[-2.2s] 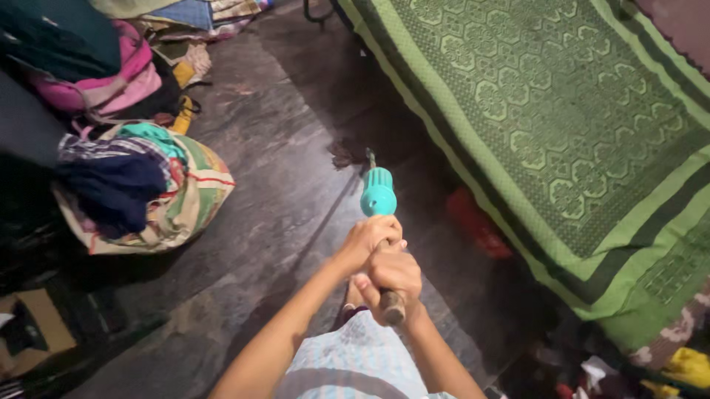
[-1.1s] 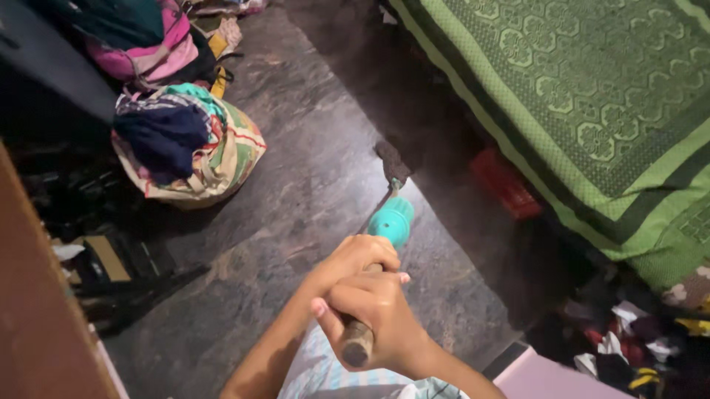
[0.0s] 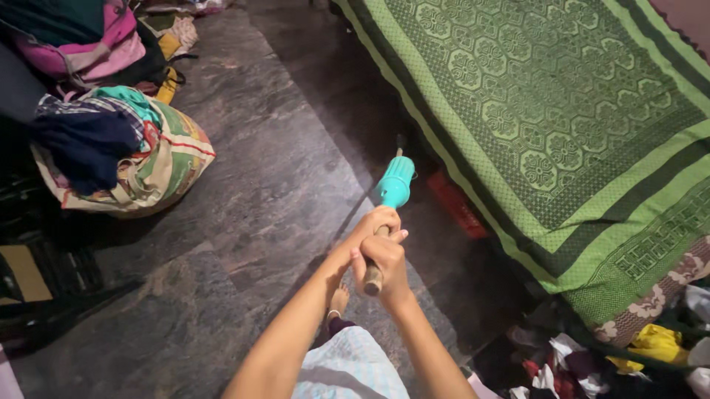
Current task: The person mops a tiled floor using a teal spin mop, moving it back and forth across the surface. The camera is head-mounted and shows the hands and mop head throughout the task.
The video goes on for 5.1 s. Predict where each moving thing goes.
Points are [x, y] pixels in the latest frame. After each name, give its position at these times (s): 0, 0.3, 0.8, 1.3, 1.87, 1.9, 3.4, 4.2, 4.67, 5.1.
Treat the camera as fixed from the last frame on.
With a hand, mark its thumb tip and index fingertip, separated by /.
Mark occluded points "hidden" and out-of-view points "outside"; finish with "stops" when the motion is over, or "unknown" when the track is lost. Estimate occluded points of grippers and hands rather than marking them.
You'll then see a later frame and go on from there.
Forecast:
teal spin mop: [395, 185] [393, 223] outside [291, 305] [273, 168] [272, 170] [277, 261] [286, 303] outside [274, 385]
left hand: [406, 234]/[389, 234] [403, 266]/[387, 265] outside [365, 349]/[364, 347] [314, 212]/[309, 215] [313, 213]/[307, 217] [343, 301]/[339, 305] [368, 349]/[367, 348] outside outside
right hand: [355, 249]/[368, 262] [342, 297]/[364, 311] outside outside [283, 241]/[293, 248] [281, 242]/[291, 250] [312, 378]/[326, 378] outside outside outside

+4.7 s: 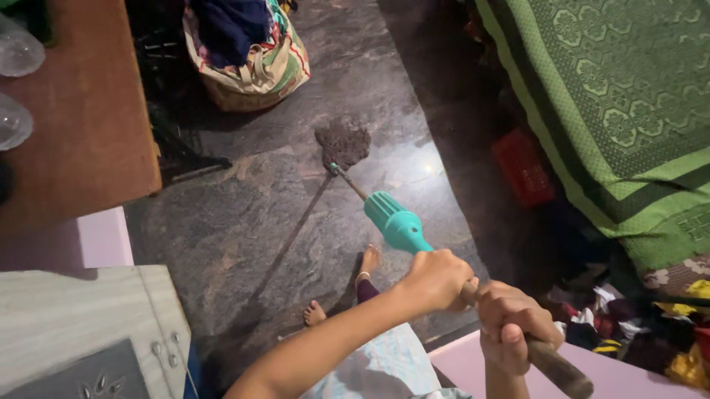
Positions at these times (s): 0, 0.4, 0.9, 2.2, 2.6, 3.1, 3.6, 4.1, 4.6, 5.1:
teal spin mop: [396, 223] [382, 182] [359, 124] [367, 253] [326, 185] [302, 195] [346, 303] [392, 269] [425, 142] [419, 193]
left hand: [474, 286]/[458, 290] [440, 241]/[432, 243] [401, 179]/[398, 181] [442, 290]/[442, 284] [376, 238]/[377, 235] [359, 234]/[348, 242] [387, 351]/[372, 350] [412, 317]/[401, 319] [429, 198]/[419, 194] [415, 262]/[413, 256]
right hand: [514, 329]/[507, 333] [462, 255]/[458, 267] [412, 169]/[412, 184] [544, 349]/[535, 357] [424, 258]/[422, 269] [360, 288]/[378, 298] outside outside [393, 207]/[408, 216] [388, 256]/[400, 273]

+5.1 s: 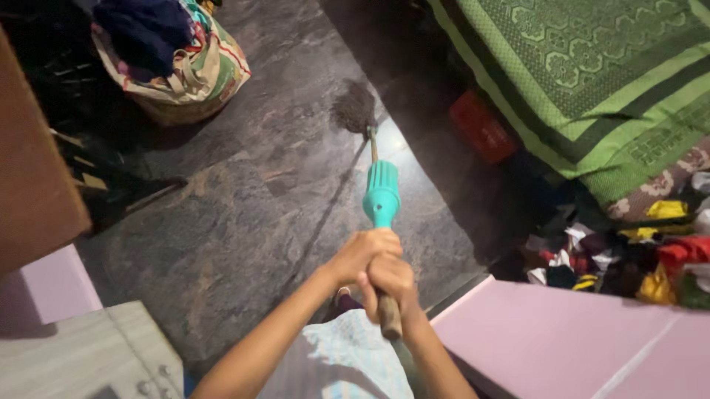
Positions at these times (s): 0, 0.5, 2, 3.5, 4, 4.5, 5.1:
teal spin mop: [382, 196] [309, 398] [419, 277] [437, 165] [409, 371] [436, 284] [487, 159]
left hand: [391, 265]/[389, 259] outside [429, 330]/[419, 321] [453, 223]/[449, 215] outside [445, 341]/[432, 337] [482, 205]/[476, 202]
right hand: [358, 271]/[374, 287] outside [378, 363]/[401, 379] [428, 232]/[441, 248] outside [394, 384]/outside [457, 207]/[463, 223]

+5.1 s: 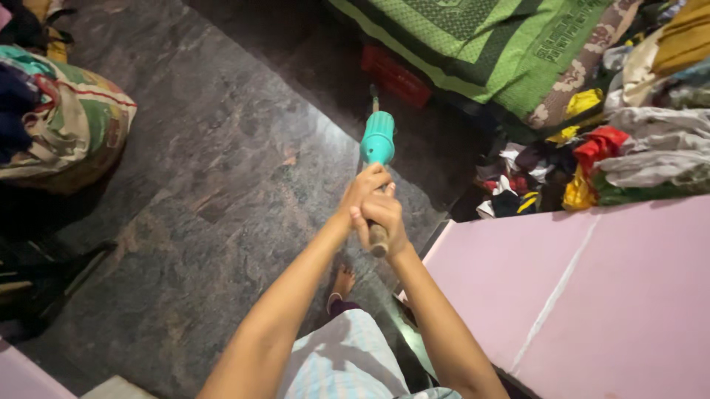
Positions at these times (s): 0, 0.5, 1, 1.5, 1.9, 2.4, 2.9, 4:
teal spin mop: [378, 141] [368, 318] outside [368, 247] [389, 185] [356, 280] outside [196, 254]
left hand: [394, 185]/[388, 183] [407, 356]/[391, 353] outside [379, 297]/[371, 296] [386, 246]/[387, 242] [381, 315]/[373, 310] [278, 367]/[272, 368] [285, 259]/[281, 262]
right hand: [356, 209]/[367, 223] outside outside [329, 350]/[348, 370] [353, 270]/[367, 281] outside outside [285, 391]/[313, 396]

